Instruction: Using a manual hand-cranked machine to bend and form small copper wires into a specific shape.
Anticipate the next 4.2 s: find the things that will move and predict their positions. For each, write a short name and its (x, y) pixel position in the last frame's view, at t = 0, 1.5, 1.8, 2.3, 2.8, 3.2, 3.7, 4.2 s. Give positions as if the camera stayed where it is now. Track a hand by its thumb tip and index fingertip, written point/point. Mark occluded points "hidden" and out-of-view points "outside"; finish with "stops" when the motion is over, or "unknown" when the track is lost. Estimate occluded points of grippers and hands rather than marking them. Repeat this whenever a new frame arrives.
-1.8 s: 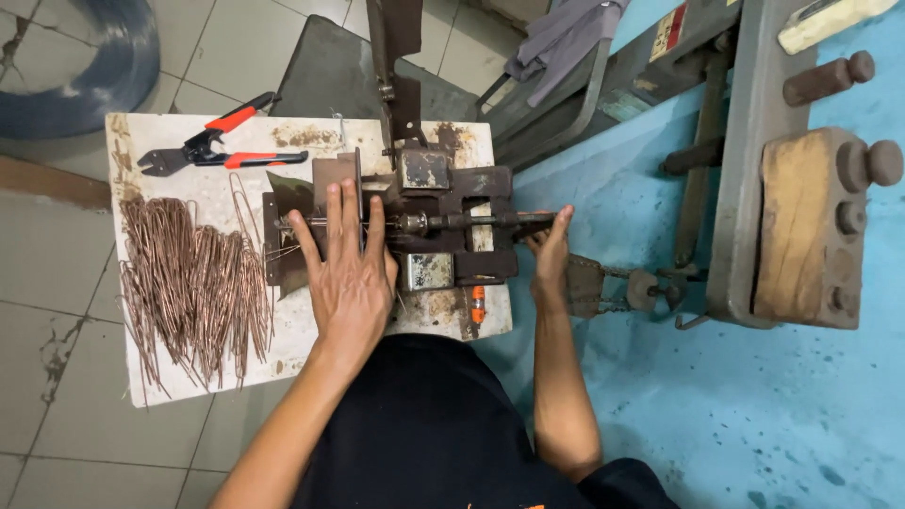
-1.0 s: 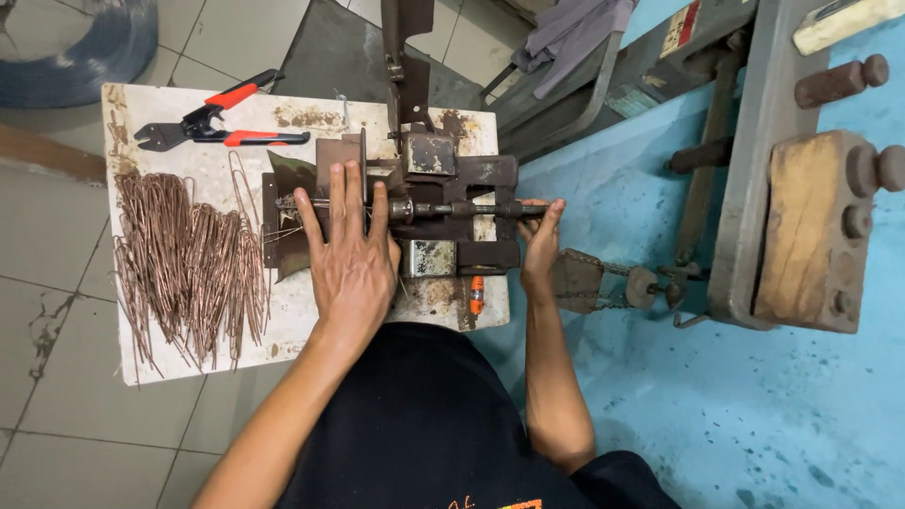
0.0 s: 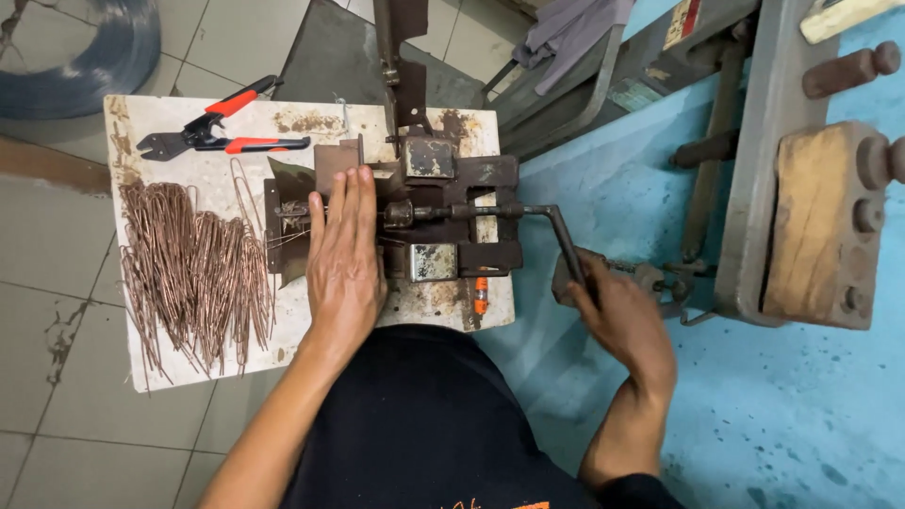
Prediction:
metal crank handle: (567, 247) (605, 232) (613, 217) (578, 239) (591, 193) (595, 203) (596, 187) (589, 185)
hinged metal clamp lever: (399, 21) (399, 21) (399, 21) (399, 21) (399, 21) (399, 21) (399, 21) (422, 80)
thin copper wire: (328, 213) (363, 210) (363, 213) (367, 212) (370, 213) (379, 214) (372, 225) (365, 236)
left hand: (340, 256)/(362, 169) (346, 253)/(375, 173) (349, 255)/(382, 174) (349, 252)/(377, 173) (349, 251)/(383, 174) (356, 246)/(368, 170) (410, 192)/(358, 108) outside
right hand: (566, 283)/(573, 257) (637, 254)/(627, 219) (612, 253)/(617, 194) (600, 257)/(618, 256) (608, 142)/(616, 141) (615, 163)/(623, 162) (613, 131)/(617, 130) (610, 129)/(612, 131)

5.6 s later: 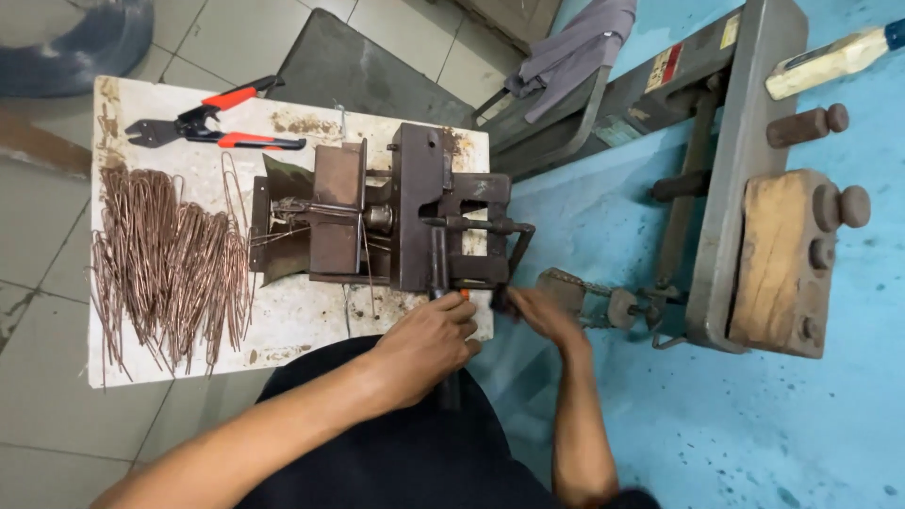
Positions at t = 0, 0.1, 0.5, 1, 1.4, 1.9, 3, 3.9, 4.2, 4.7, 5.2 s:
metal crank handle: (518, 256) (528, 276) (578, 225) (515, 221) (518, 275) (575, 204) (576, 193) (524, 290) (579, 227) (498, 230) (581, 205)
left hand: (437, 353)/(461, 353) (438, 357)/(462, 352) (453, 356)/(449, 359) (430, 397)/(475, 358) (492, 359)/(453, 347) (482, 354)/(452, 350) (486, 350)/(440, 359) (491, 359)/(441, 361) (489, 356)/(438, 364) (495, 348)/(445, 360) (493, 348)/(447, 353)
right hand: (512, 290)/(501, 293) (539, 318)/(529, 320) (634, 241)/(635, 221) (504, 188)/(501, 185) (518, 347)/(515, 337) (632, 202)/(623, 187) (623, 166)/(612, 152) (537, 365)/(529, 343) (630, 228)/(613, 216) (496, 251)/(496, 257) (631, 180)/(628, 149)

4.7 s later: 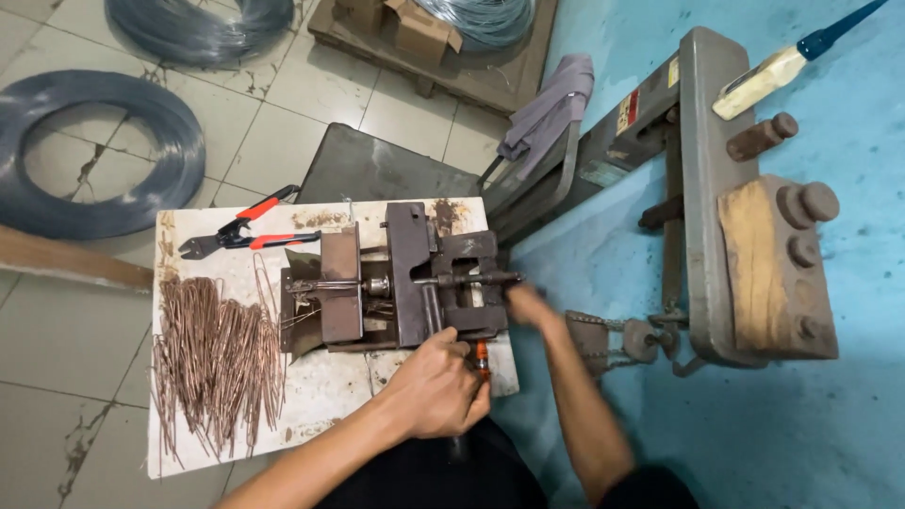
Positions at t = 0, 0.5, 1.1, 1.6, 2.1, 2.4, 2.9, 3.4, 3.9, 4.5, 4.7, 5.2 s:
metal crank handle: (509, 281) (551, 242) (514, 299) (555, 299) (531, 219) (553, 250) (522, 325) (535, 282) (523, 281) stops
hinged metal clamp lever: (431, 311) (435, 313) (430, 313) (432, 312) (435, 310) (434, 275) (389, 124) stops
short copper wire piece: (298, 318) (298, 318) (298, 318) (298, 318) (298, 318) (298, 318) (298, 318) (298, 318) (298, 318) (301, 315) (299, 317) (298, 280)
left hand: (492, 385)/(449, 403) (492, 386)/(451, 397) (487, 383)/(454, 397) (486, 389)/(455, 397) (482, 387)/(447, 398) (479, 370)/(474, 363) (454, 213)/(438, 172) (322, 298)/(313, 264) (264, 337)/(247, 328) (294, 310)/(288, 310) (299, 335)/(297, 332) (315, 290)/(319, 282)
right hand: (511, 302)/(511, 308) (592, 213)/(579, 188) (505, 351)/(507, 341) (600, 341)/(587, 317) (546, 177)/(544, 168) (591, 249)/(584, 237) (519, 390)/(527, 376) (503, 301)/(523, 275) (544, 283)/(554, 258) (375, 313)/(362, 290) (376, 313)/(361, 290) (382, 312)/(381, 270)

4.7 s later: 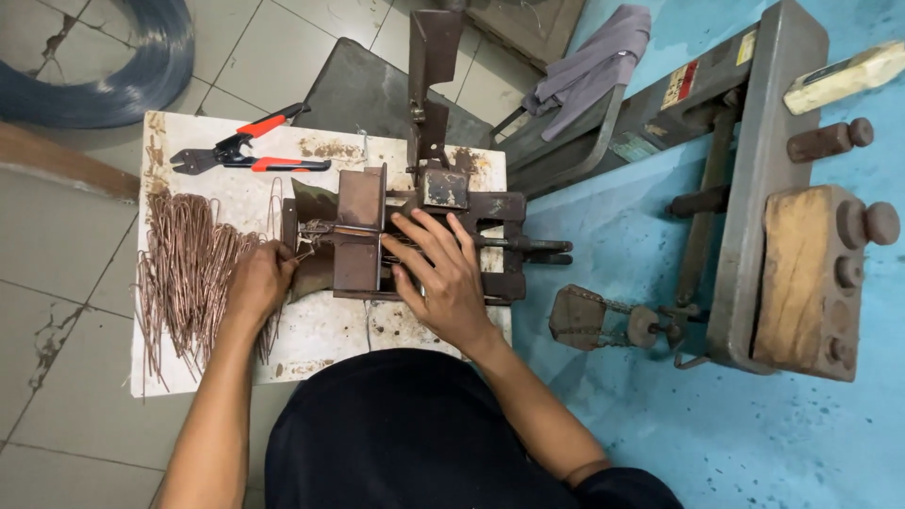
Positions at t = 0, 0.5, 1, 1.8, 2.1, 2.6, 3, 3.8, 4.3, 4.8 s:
short copper wire piece: (301, 256) (334, 233) (418, 239) (360, 240) (352, 239) (356, 239) (354, 235) hidden hidden hidden
long hairpin-shaped copper wire: (274, 211) (274, 211) (274, 211) (274, 211) (274, 211) (278, 213) (256, 215) (376, 253) (387, 253) (379, 250)
left hand: (295, 271)/(293, 267) (334, 236)/(339, 227) (389, 239)/(396, 230) (257, 231)/(257, 213) (278, 246)/(267, 237) (280, 216)/(270, 217) (243, 196)/(238, 192) (350, 233)/(334, 217) (358, 243)/(362, 241) (358, 256)/(370, 247)
right hand: (394, 268)/(380, 240) (403, 269)/(409, 223) (414, 242)/(416, 212) (412, 246)/(416, 214) (387, 259)/(388, 234) (387, 256)/(391, 240) (386, 255)/(389, 238) (434, 250)/(417, 242) (421, 254)/(413, 230) (408, 247)/(399, 242)

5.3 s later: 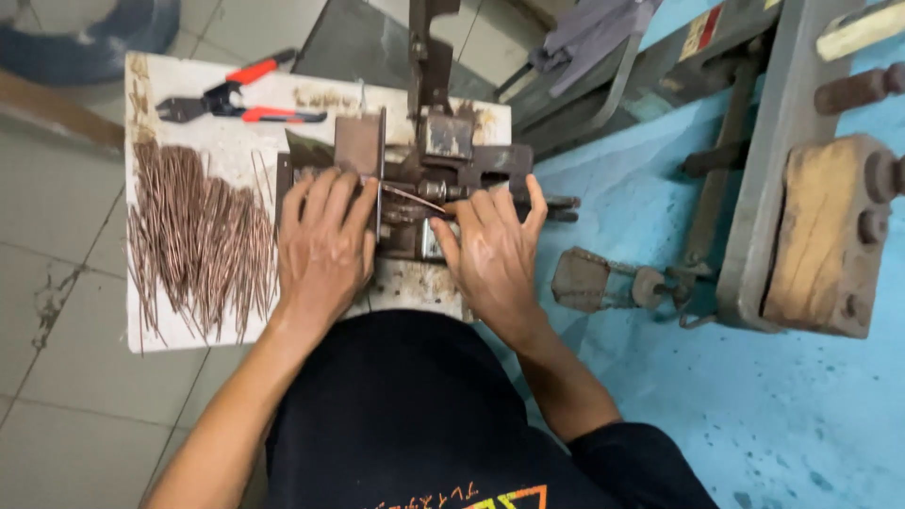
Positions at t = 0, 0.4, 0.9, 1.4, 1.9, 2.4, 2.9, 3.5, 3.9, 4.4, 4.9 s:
metal crank handle: (557, 206) (557, 206) (557, 206) (557, 206) (552, 206) (545, 202) (546, 202) (544, 201) (541, 201) (565, 227) (592, 174)
long hairpin-shaped copper wire: (410, 197) (390, 207) (389, 187) (384, 181) (388, 183) (387, 185) (385, 187) (385, 185) (382, 185) (381, 184) (389, 202)
left hand: (363, 220)/(371, 190) (401, 234)/(373, 189) (377, 233)/(372, 185) (375, 236)/(390, 175) (364, 242)/(392, 178) (374, 234)/(393, 179) (367, 242)/(395, 178) (377, 232)/(395, 178) (387, 229)/(391, 174) (355, 241)/(389, 173) (344, 254)/(405, 176)
right hand: (433, 222)/(449, 217) (384, 301)/(400, 262) (407, 226)/(394, 184) (411, 229)/(393, 191) (575, 186)/(603, 177) (563, 187)/(569, 180) (566, 185)/(563, 184) (564, 185)/(558, 188) (565, 197)/(533, 188) (565, 229)/(561, 231) (565, 163)/(562, 178)

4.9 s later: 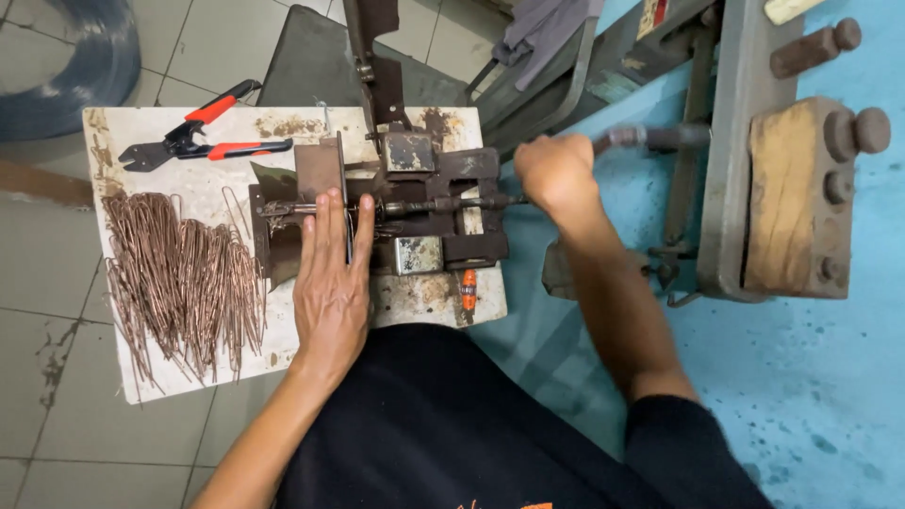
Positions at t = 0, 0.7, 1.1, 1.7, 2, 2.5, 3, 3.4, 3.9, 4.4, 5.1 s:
metal crank handle: (563, 167) (559, 205) (558, 205) (552, 202) (558, 194) (567, 200) (556, 162) (509, 155) (525, 257) (530, 136) (544, 251)
hinged metal clamp lever: (369, 21) (369, 21) (369, 21) (384, 28) (485, 146) (433, 246) (432, 242) stops
long hairpin-shaped copper wire: (349, 230) (356, 221) (354, 237) (351, 262) stops
left hand: (319, 283)/(364, 201) (364, 257)/(369, 191) (425, 144)/(410, 65) outside (556, 87)/(495, 125) (489, 332)/(469, 346) (471, 318)/(462, 338) (456, 322)/(460, 333) (459, 335)/(449, 342) (449, 330)/(437, 345) (438, 345)/(435, 344)
right hand: (534, 160)/(534, 174) (542, 202)/(532, 204) (535, 193)/(528, 198) (532, 197)/(526, 194) (532, 190)/(524, 189) (565, 202)/(540, 162) (601, 128)/(632, 119) (504, 123)/(508, 116) (552, 323)/(544, 320) (547, 86)/(547, 62) (596, 323)/(575, 311)

